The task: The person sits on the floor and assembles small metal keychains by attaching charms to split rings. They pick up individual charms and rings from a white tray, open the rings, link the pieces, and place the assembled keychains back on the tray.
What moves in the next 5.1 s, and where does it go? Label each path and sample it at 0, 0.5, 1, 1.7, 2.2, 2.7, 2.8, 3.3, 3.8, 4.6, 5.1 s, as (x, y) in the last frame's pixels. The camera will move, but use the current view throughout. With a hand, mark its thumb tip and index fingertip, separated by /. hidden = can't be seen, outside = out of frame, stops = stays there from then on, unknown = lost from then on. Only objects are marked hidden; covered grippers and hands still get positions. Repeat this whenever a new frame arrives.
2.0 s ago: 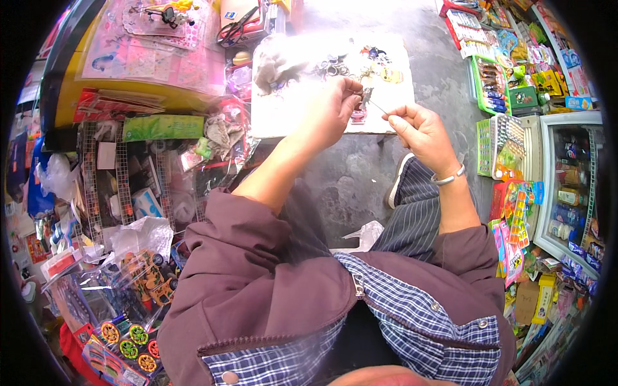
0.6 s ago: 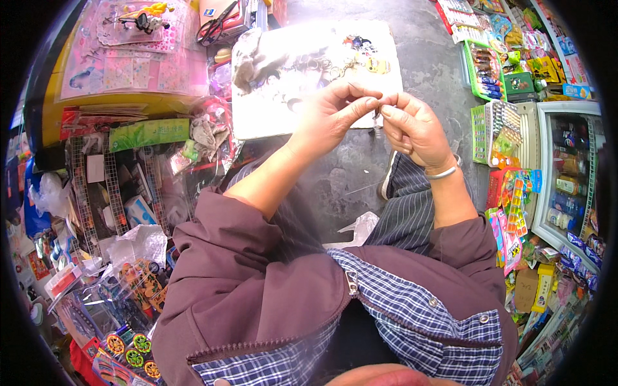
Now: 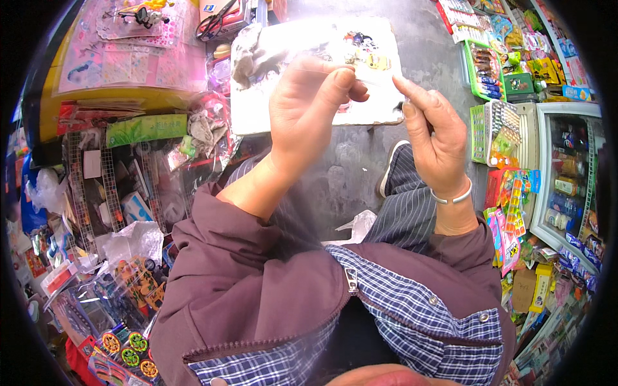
thin metal wire with threaded keychains: (402, 100) (397, 129) (381, 160) (370, 163) (361, 179) (367, 163) (366, 168) (359, 189) (368, 183) (393, 151) (388, 151)
pink and dark charm keychain: (340, 99) (340, 99) (333, 105) (323, 115) (350, 160) (334, 145) (330, 145) (315, 139) (350, 161) hidden hidden
yellow charm keychain: (378, 63) (378, 63) (378, 63) (378, 63) (378, 63) (378, 63) (378, 63) (378, 63) (378, 63) (378, 63) (354, 94)
left hand: (345, 76)/(345, 74) (341, 106)/(335, 89) (343, 110)/(344, 103) (303, 103)/(309, 102) (359, 140)/(360, 139) (325, 130)/(327, 123) (316, 131)/(322, 126) (287, 126)/(296, 118) (337, 147)/(345, 146) (354, 59)/(347, 54) (336, 58)/(330, 59)
right hand: (409, 108)/(399, 82) (416, 121)/(401, 121) (393, 157)/(384, 157) (380, 157)/(372, 161) (368, 172)/(357, 174) (373, 171)/(364, 169) (372, 175)/(364, 173) (367, 187)/(359, 188) (376, 176)/(366, 178) (399, 154)/(389, 156) (394, 154)/(384, 155)

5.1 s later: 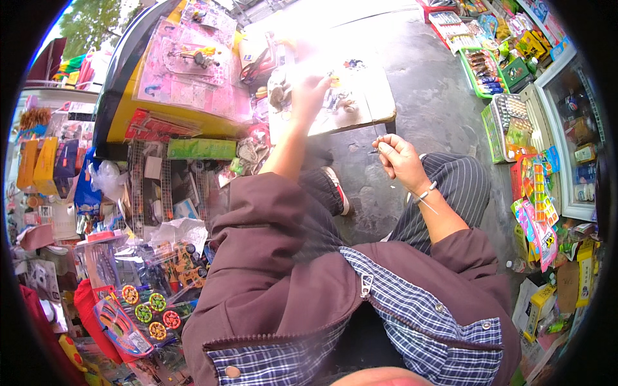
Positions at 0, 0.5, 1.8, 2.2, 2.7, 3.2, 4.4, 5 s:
thin metal wire with threaded keychains: (377, 143) (368, 152) (374, 147) (376, 147) (373, 155) (379, 144) (371, 153) (377, 151)
yellow charm keychain: (346, 104) (347, 122) hidden hidden hidden hidden hidden hidden
left hand: (329, 80)/(326, 82) (332, 115)/(329, 111) (346, 129)/(350, 116) (349, 125)/(346, 123) (335, 121)/(332, 119) (338, 108)/(334, 100) (325, 107)/(330, 108) (311, 93)/(305, 86)
right hand: (381, 144)/(374, 147) (374, 156)/(368, 158) (380, 150)/(375, 153) (380, 148)/(375, 152) (377, 156)/(373, 159) (382, 149)/(377, 152) (376, 156)/(370, 158) (381, 152)/(376, 155)

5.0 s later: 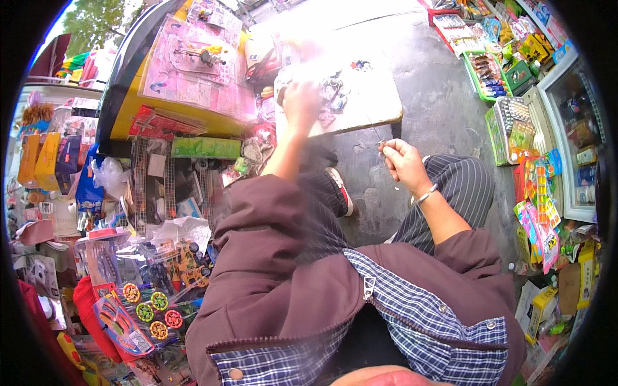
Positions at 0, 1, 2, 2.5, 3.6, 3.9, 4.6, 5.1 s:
thin metal wire with threaded keychains: (381, 147) (377, 145) (378, 140) (379, 134) (352, 160) (349, 160) (351, 159) (357, 148)
dark blue and red charm keychain: (360, 66) (360, 66) (360, 66) (328, 71) (306, 149) (314, 155) (307, 152) hidden
left hand: (317, 90)/(310, 83) (347, 106)/(344, 102) (348, 71)/(344, 66) (332, 76)/(325, 81) (294, 124)/(303, 133) (301, 125)/(311, 128) (308, 134)/(310, 127) (322, 115)/(321, 112)
right hand: (386, 148)/(381, 151) (381, 147)/(377, 149) (383, 143)/(377, 145) (383, 139)/(378, 142) (358, 163)/(354, 165) (355, 163)/(351, 165) (357, 161)/(353, 164) (364, 151)/(359, 153)

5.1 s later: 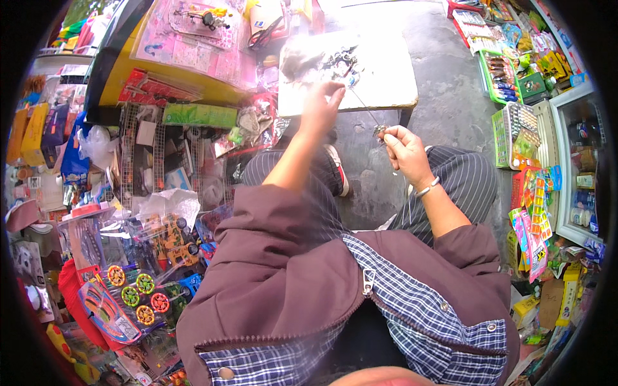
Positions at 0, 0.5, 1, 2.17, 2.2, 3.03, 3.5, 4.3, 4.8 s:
thin metal wire with threaded keychains: (380, 131) (390, 120) (387, 125) (380, 126) (380, 125) (385, 120) (382, 124) stops
left hand: (342, 91)/(341, 89) (362, 71)/(354, 68) (336, 79)/(342, 81) (348, 73)/(346, 76) (347, 67)/(344, 69) (282, 55)/(282, 58) (297, 64)/(293, 65) (323, 69)/(317, 70) (331, 84)/(330, 83)
right hand: (387, 136)/(381, 138) (396, 126)/(389, 127) (394, 129)/(385, 131) (388, 133)/(381, 135) (389, 132)/(381, 134) (391, 124)/(384, 126) (389, 128)/(383, 130) stops

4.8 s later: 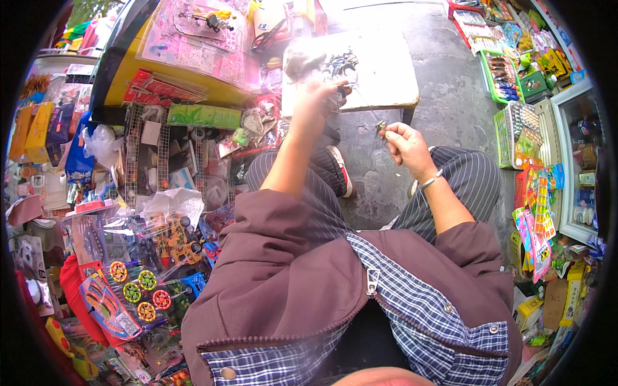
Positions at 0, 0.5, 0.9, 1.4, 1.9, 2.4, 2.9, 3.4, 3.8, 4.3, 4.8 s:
thin metal wire with threaded keychains: (381, 129) (382, 122) (380, 123) (378, 124) (381, 123) (382, 122) (382, 121) (382, 121) (381, 120) (385, 119) (393, 115)
left hand: (333, 88)/(332, 87) (339, 83)/(330, 75) (337, 76)/(326, 65) (320, 62)/(316, 57) (344, 74)/(340, 78) (354, 81)/(352, 78) (349, 77)/(346, 76) (346, 72)/(343, 71) (357, 80)/(351, 78) (362, 94)/(359, 92) (338, 96)/(334, 94)

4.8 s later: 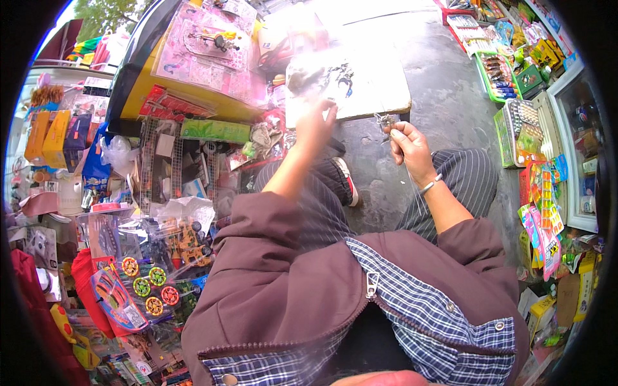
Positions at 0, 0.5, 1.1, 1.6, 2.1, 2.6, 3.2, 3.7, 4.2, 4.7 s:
thin metal wire with threaded keychains: (386, 124) (382, 125) (373, 132) (377, 132) (376, 129) stops
left hand: (334, 110)/(332, 108) (325, 89)/(318, 85) (324, 89)/(331, 88) (326, 97)/(334, 93) (350, 118)/(352, 119) (348, 92)/(334, 84) (350, 86)/(340, 77) (352, 89)/(340, 84) (345, 91)/(339, 87) (339, 75)/(329, 62)
right hand: (393, 131)/(386, 132) (390, 133)/(383, 133) (381, 137)/(376, 139) (385, 138)/(380, 140) (387, 136)/(381, 138) (390, 132)/(384, 133) stops

